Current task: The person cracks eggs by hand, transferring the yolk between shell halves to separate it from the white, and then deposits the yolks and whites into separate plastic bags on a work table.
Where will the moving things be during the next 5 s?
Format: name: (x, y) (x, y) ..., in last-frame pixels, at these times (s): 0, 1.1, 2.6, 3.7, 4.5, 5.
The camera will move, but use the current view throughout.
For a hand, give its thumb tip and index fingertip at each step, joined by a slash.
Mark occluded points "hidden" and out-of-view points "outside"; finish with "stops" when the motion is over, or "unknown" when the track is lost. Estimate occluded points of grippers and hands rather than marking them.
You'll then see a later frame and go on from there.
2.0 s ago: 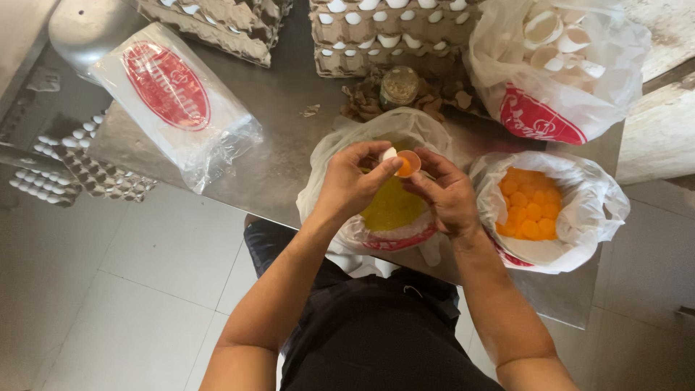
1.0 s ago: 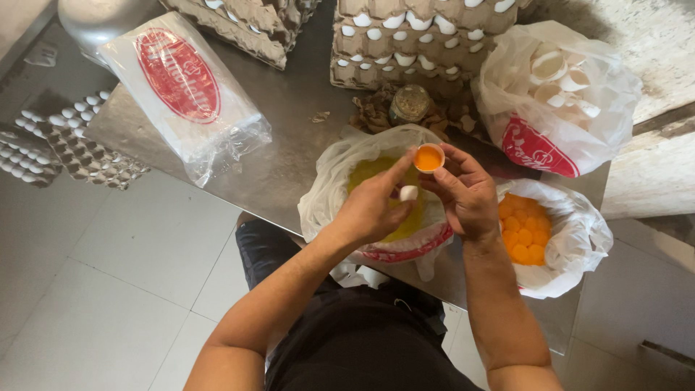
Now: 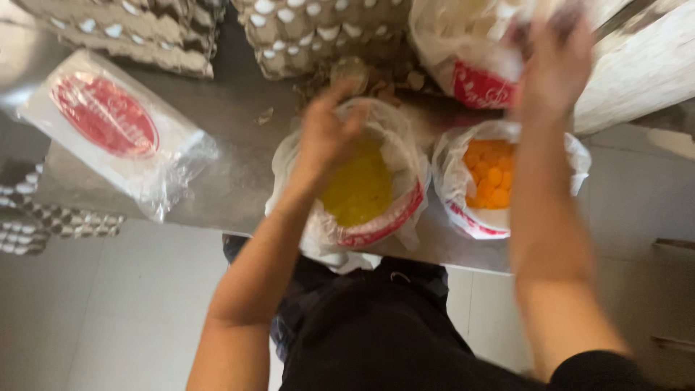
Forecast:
white egg: hidden outside (352, 146) (355, 146) (352, 149) (350, 147)
left hand: (364, 107)/(352, 82) (279, 213)/(257, 191) (351, 153)/(347, 132) (333, 151)/(332, 135) stops
right hand: (537, 30)/(554, 10) outside (354, 163)/(355, 130) (370, 161)/(373, 131) (358, 165)/(367, 134) (356, 163)/(364, 135)

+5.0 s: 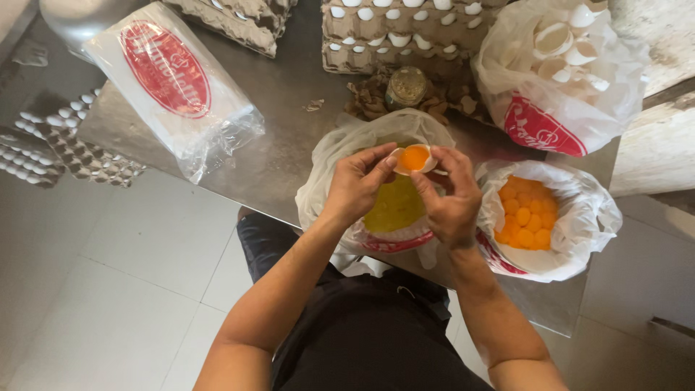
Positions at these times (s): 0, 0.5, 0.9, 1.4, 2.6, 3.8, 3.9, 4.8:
white egg: (414, 159) (414, 157) (425, 143) (417, 137) (412, 132) (583, 203) (596, 180) (546, 43)
left hand: (393, 160)/(395, 146) (389, 156)/(387, 140) (415, 191)/(391, 143) (416, 192)/(379, 134) (412, 190)/(378, 131) (310, 184)/(289, 161) (312, 191)/(288, 168) (317, 181)/(292, 159)
right hand: (418, 175)/(433, 150) (417, 174)/(432, 151) (423, 161)/(442, 136) (413, 156)/(436, 133) (410, 150)/(430, 127) (581, 214)/(602, 195) (589, 191)/(622, 176) (566, 15)/outside

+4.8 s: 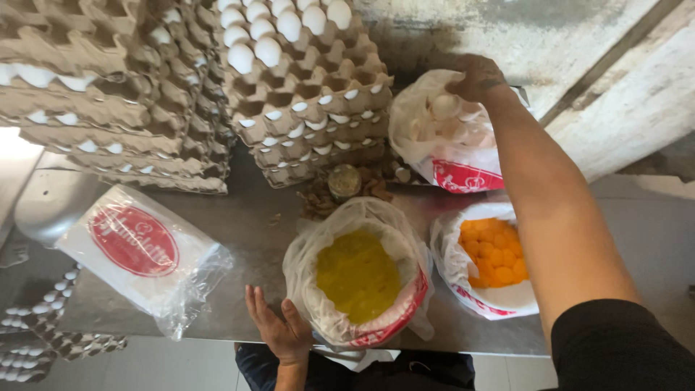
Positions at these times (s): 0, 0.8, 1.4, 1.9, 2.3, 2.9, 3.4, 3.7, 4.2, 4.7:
white egg: (268, 50) (268, 50) (352, 89) (359, 178) (362, 182) (368, 243) (351, 248) (350, 250) (351, 245) (355, 243)
left hand: (286, 301)/(257, 289) (288, 303)/(259, 290) (280, 302)/(252, 290) (283, 302)/(255, 290) (275, 298)/(251, 286) (365, 252)/(356, 230) (343, 253)/(337, 237) (354, 257)/(346, 241) (338, 243)/(336, 232) (338, 248)/(331, 229)
right hand: (449, 83)/(457, 61) (331, 52)/(333, 29) (348, 109)/(353, 84) (358, 181)/(368, 162) (361, 189)/(369, 170) (382, 235)/(367, 231) (349, 258)/(349, 238) (358, 256)/(352, 240) (365, 248)/(357, 233) (373, 248)/(362, 230)

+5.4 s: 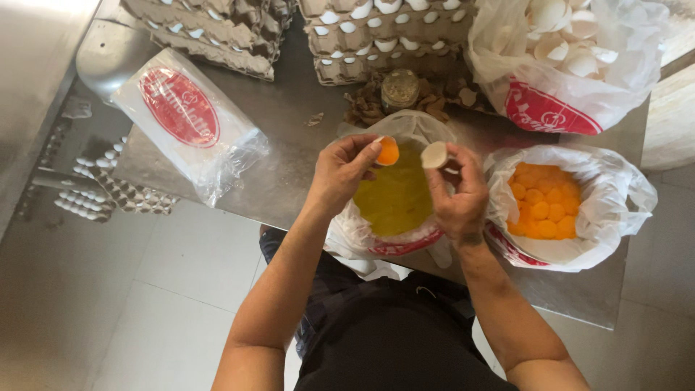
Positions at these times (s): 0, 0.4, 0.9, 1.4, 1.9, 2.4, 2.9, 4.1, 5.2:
white egg: (386, 151) (385, 146) (393, 150) (541, 193) (508, 186) (461, 147) hidden hidden hidden
white egg: hidden hidden hidden hidden hidden hidden outside (422, 81) (409, 152)
left hand: (376, 145)/(381, 140) (372, 136)/(380, 135) (380, 138)/(391, 139) (526, 166)/(523, 161) (436, 172)/(447, 149) (450, 152)/(445, 137) (346, 166)/(337, 148) (314, 200)/(306, 183) (404, 161)/(398, 142)
right hand: (429, 168)/(446, 144) (378, 204)/(425, 150) (384, 208)/(428, 147) (532, 220)/(590, 200) (500, 202)/(551, 175) (458, 166)/(465, 145) (573, 16)/outside (420, 88)/(432, 67) (408, 169)/(413, 138)

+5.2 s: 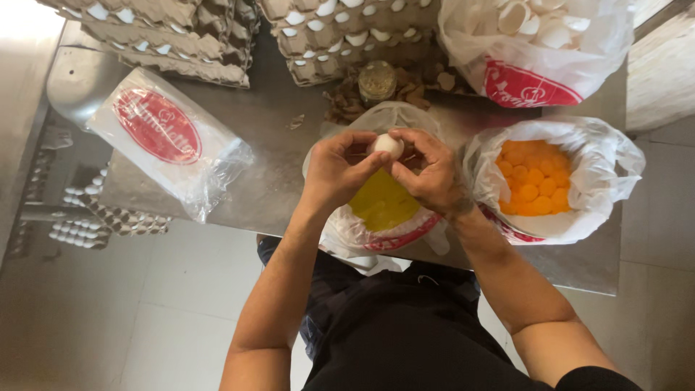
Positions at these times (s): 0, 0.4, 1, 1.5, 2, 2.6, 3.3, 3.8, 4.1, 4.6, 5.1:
white egg: (388, 147) (388, 149) (391, 148) (367, 156) (378, 154) (370, 156) (374, 138) (370, 139) (383, 141) (508, 165) hidden
left hand: (383, 155)/(376, 136) (393, 150)/(388, 142) (354, 141)/(360, 131) (368, 165)/(367, 143) (360, 164)/(352, 141) (358, 162)/(353, 140) (399, 193)/(353, 139) (371, 180)/(340, 125) (360, 173)/(339, 122) (429, 154)/(423, 132) (427, 136)/(403, 96)
right hand: (389, 163)/(390, 131) (395, 162)/(391, 137) (406, 163)/(405, 135) (399, 167)/(397, 139) (395, 167)/(400, 138) (392, 169)/(395, 140) (395, 150)/(404, 121) (397, 148)/(397, 118) (417, 149)/(416, 119) (516, 176)/(532, 152) (613, 31)/(622, 13)

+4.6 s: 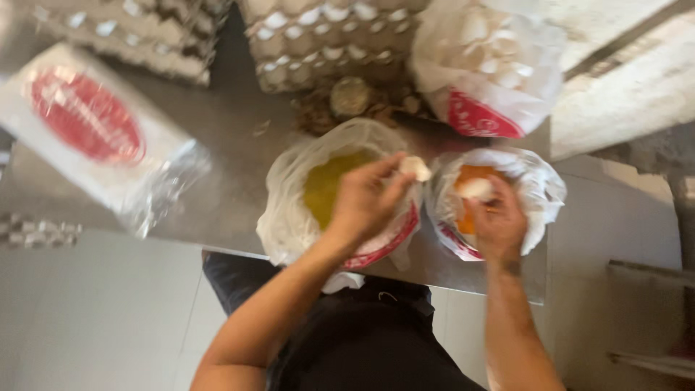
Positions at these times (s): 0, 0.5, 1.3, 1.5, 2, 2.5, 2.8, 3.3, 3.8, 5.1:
white egg: hidden hidden outside outside (381, 91) (381, 122) (381, 151) (377, 162) stops
left hand: (409, 175)/(401, 153) (408, 158)/(389, 118) (285, 223)/(268, 200) (285, 223)/(267, 200) (285, 220)/(272, 200) (292, 192)/(275, 171) (380, 161)/(376, 134) (379, 165)/(376, 147) (376, 158)/(371, 147) (358, 170)/(347, 144)
right hand: (475, 199)/(488, 177) (555, 84)/(561, 71) outside outside (373, 101)/(385, 80) (406, 115)/(393, 110) (398, 149)/(381, 144) (376, 175)/(378, 149) (381, 179)/(379, 154) (381, 177)/(387, 148)

